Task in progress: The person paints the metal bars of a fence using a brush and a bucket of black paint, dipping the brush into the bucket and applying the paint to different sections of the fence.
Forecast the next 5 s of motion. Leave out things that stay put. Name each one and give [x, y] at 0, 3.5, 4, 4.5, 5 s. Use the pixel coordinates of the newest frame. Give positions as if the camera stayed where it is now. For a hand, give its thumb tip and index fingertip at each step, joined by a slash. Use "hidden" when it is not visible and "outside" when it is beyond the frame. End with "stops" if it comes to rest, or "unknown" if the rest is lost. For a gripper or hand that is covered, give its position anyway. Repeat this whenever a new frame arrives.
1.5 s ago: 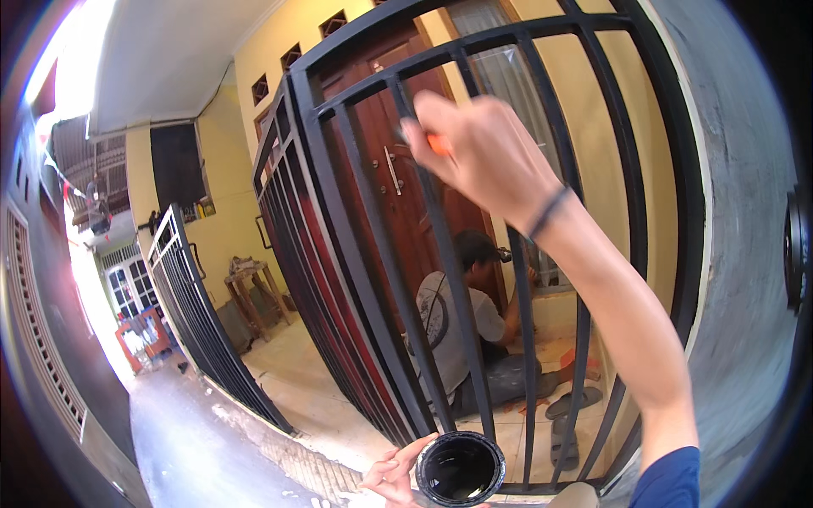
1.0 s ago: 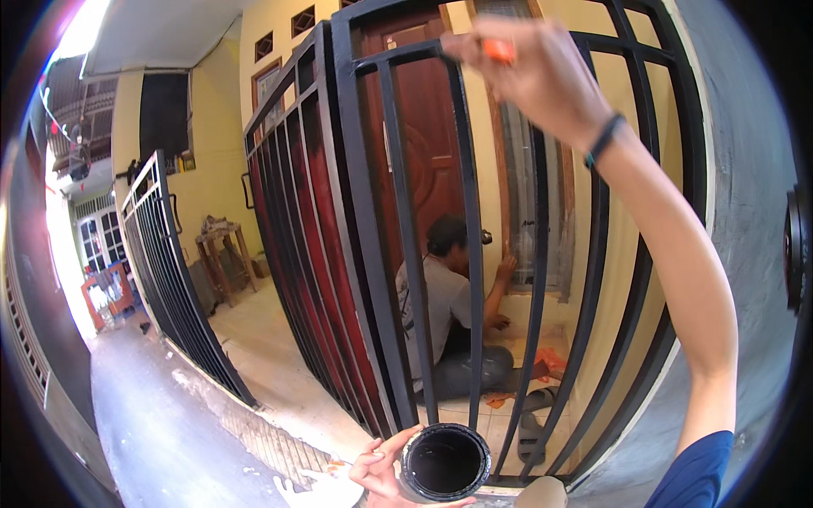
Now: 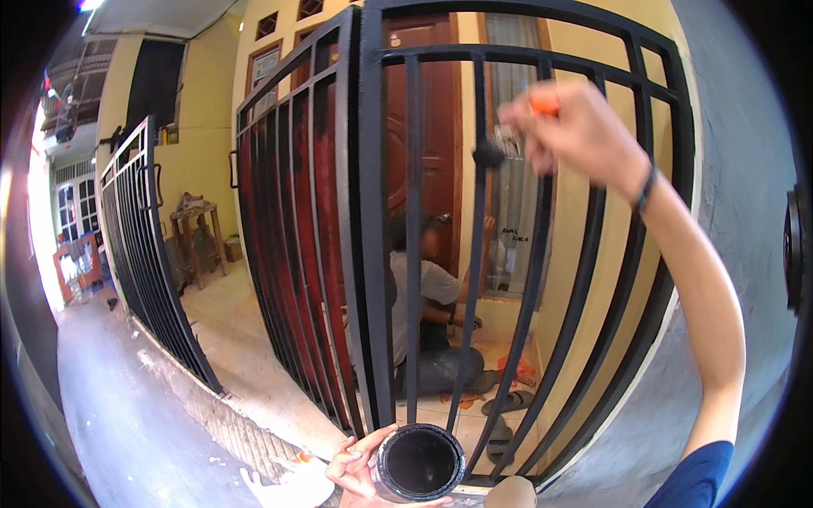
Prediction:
open can of black paint: [420, 461] [440, 455] [424, 455] [417, 450] [404, 451]
orange-handled paintbrush: [512, 133] [519, 165] [521, 166] [535, 171] [552, 175]
left hand: [438, 500]/[376, 432] [465, 488]/[426, 429] [452, 493]/[411, 428] [441, 487]/[398, 425] [427, 491]/[372, 423]
right hand: [506, 112]/[515, 131] [518, 157]/[519, 183] [525, 146]/[518, 167] [550, 160]/[532, 167] [569, 164]/[542, 176]

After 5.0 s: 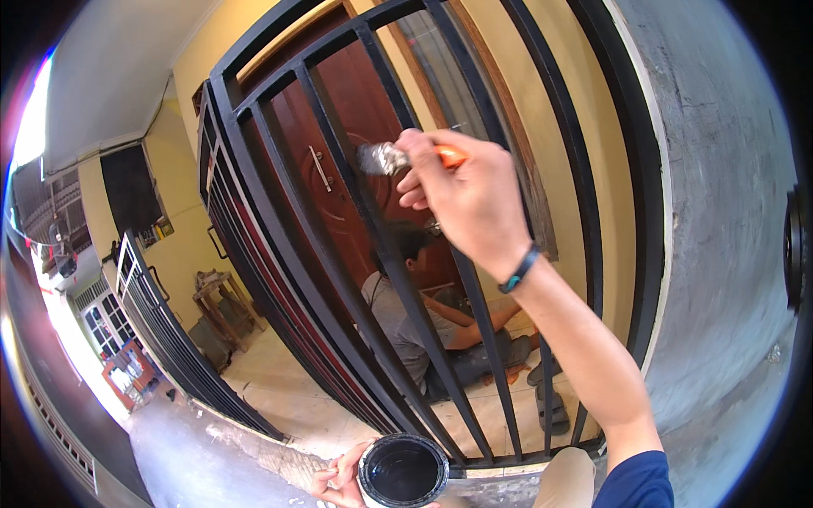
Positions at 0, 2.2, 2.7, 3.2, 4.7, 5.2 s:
open can of black paint: [403, 471] [433, 461] [448, 445] [411, 437] hidden [460, 445]
orange-handled paintbrush: [406, 156] [511, 325] [589, 418] [568, 389] [587, 420] [332, 83]
left hand: [431, 507]/[369, 449] [456, 479]/[378, 447] [467, 486]/[426, 440] [452, 475]/[381, 428] [470, 507]/[458, 457] [468, 485]/[438, 438]
right hand: [413, 134]/[403, 161] [538, 312]/[518, 329] [646, 421]/[617, 417] [629, 405]/[601, 392] [627, 428]/[607, 424] [258, 61]/[309, 48]

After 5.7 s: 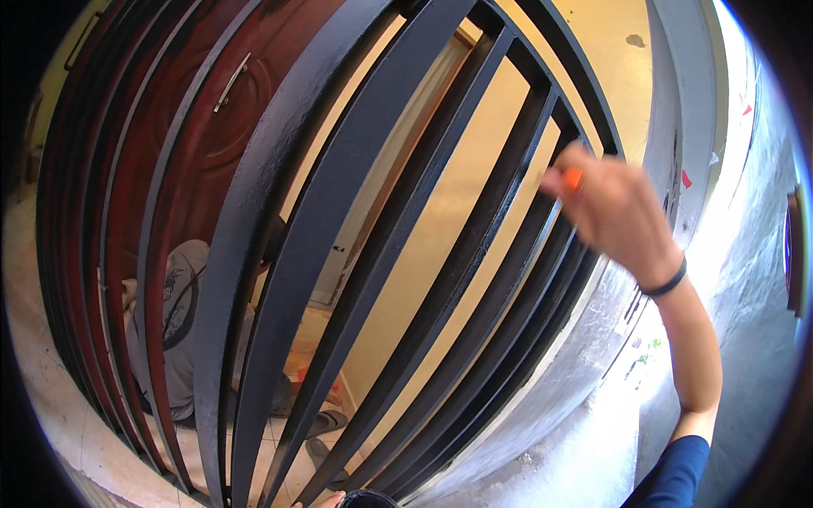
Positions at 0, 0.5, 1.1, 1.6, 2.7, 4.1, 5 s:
open can of black paint: [367, 500] [382, 505] [412, 505] [437, 503] outside outside outside
orange-handled paintbrush: [563, 182] [629, 141] [542, 463] [538, 471] [506, 501] [508, 500] outside
left hand: outside/[340, 498] outside/[352, 505] outside outside outside outside outside
right hand: [542, 184]/[573, 187] [638, 120]/[633, 138] [567, 459]/[549, 459] [563, 468]/[545, 469] [542, 496]/[523, 496] outside/[512, 495] outside/[479, 507]

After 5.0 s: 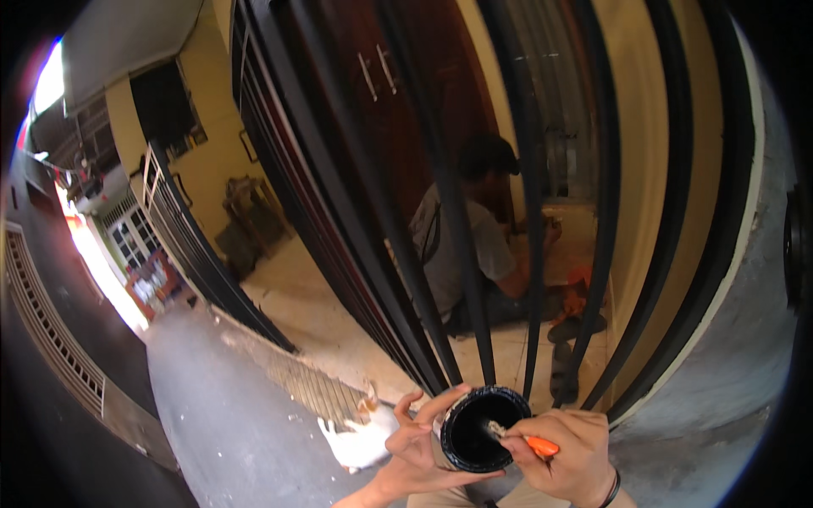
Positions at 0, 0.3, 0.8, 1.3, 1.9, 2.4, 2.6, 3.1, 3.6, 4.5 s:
open can of black paint: [484, 429] [498, 434] [517, 426] [522, 430] [515, 432] [501, 422] [493, 411] [469, 395] [470, 389] [332, 244]
orange-handled paintbrush: [513, 437] [516, 455] [540, 441] [538, 451] [528, 460] [516, 456] [498, 440] [495, 419] [493, 402] hidden
left hand: [501, 462]/[442, 422] [502, 476]/[485, 409] [508, 480]/[506, 409] [520, 476]/[517, 411] [517, 474]/[509, 408] [492, 435]/[451, 419] [517, 460]/[489, 393] [493, 440]/[469, 392] [490, 434]/[458, 373] outside/[233, 183]
right hand: [505, 442]/[515, 434] [529, 465]/[534, 458] [542, 452]/[551, 448] [540, 461]/[549, 456] [536, 468]/[545, 465] [531, 461]/[535, 458] [528, 447]/[529, 444] [506, 425]/[504, 424] [550, 407]/[540, 409] unknown

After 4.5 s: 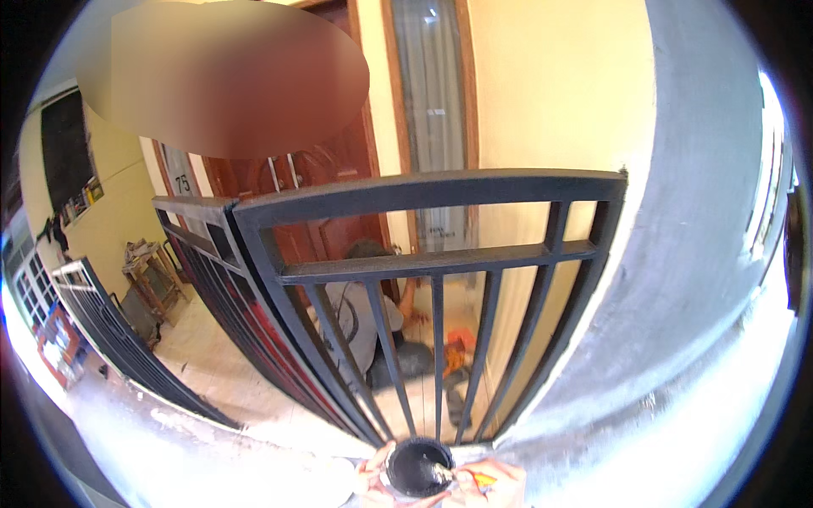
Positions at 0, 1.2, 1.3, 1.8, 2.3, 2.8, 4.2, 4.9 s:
open can of black paint: [418, 467] [450, 443] [442, 433] [466, 387] [510, 368] [370, 386] [286, 367] [256, 356]
orange-handled paintbrush: [455, 476] [512, 455] [506, 439] [543, 373] [591, 393] [567, 329] [437, 332] [336, 340]
left hand: [446, 494]/[381, 462] [484, 482]/[398, 437] [478, 470]/[388, 428] [500, 421]/[425, 376] [531, 412]/[476, 353] [384, 438]/[328, 355] [296, 437]/[239, 325] [268, 430]/[199, 306]
right hand: [460, 473]/[459, 471] [526, 450]/[521, 450] [513, 440]/[515, 433] [586, 347]/[562, 368] [623, 380]/[609, 387] [583, 351]/[576, 335] [444, 356]/[444, 344] [365, 357]/[359, 357]

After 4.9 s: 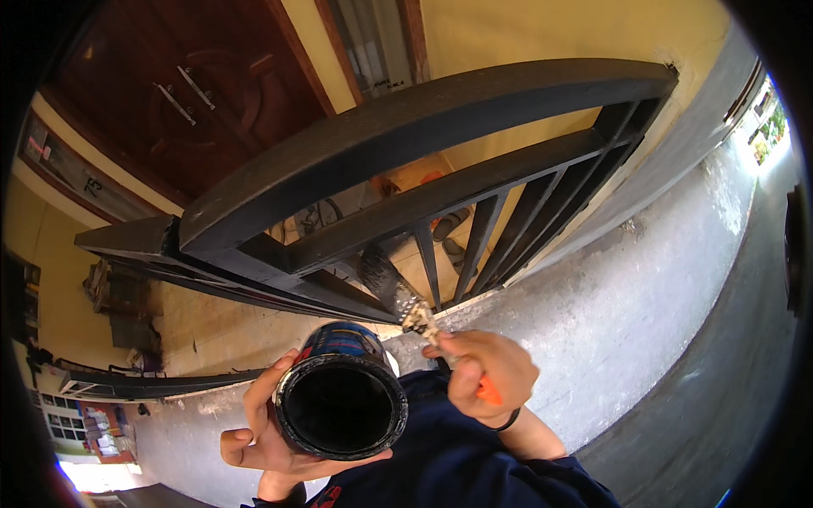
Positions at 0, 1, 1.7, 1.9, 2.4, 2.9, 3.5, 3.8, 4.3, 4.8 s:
open can of black paint: [340, 396] [288, 412] [275, 407] [282, 403] [343, 404] [420, 388] [520, 388] [589, 360] [605, 373] [497, 487]
orange-handled paintbrush: [422, 323] [412, 320] [458, 285] [648, 229] [626, 218] [627, 223] [647, 202] [658, 271] [643, 272] [584, 306]
left hand: [394, 444]/[251, 422] [357, 446]/[204, 445] [336, 459]/[178, 434] [329, 450]/[190, 432] [387, 456]/[216, 458] [454, 441]/[289, 474] [541, 428]/[442, 468] [591, 395]/[573, 375] [613, 397]/[582, 401] [540, 473]/outside
right hand: [480, 339]/[456, 328] [420, 357]/[415, 334] [494, 309]/[486, 298] [654, 252]/[645, 236] [649, 235]/[628, 224] [655, 239]/[636, 231] [668, 217]/[651, 209] [676, 285]/[663, 274] [667, 278]/[652, 271] [617, 302]/[599, 292]

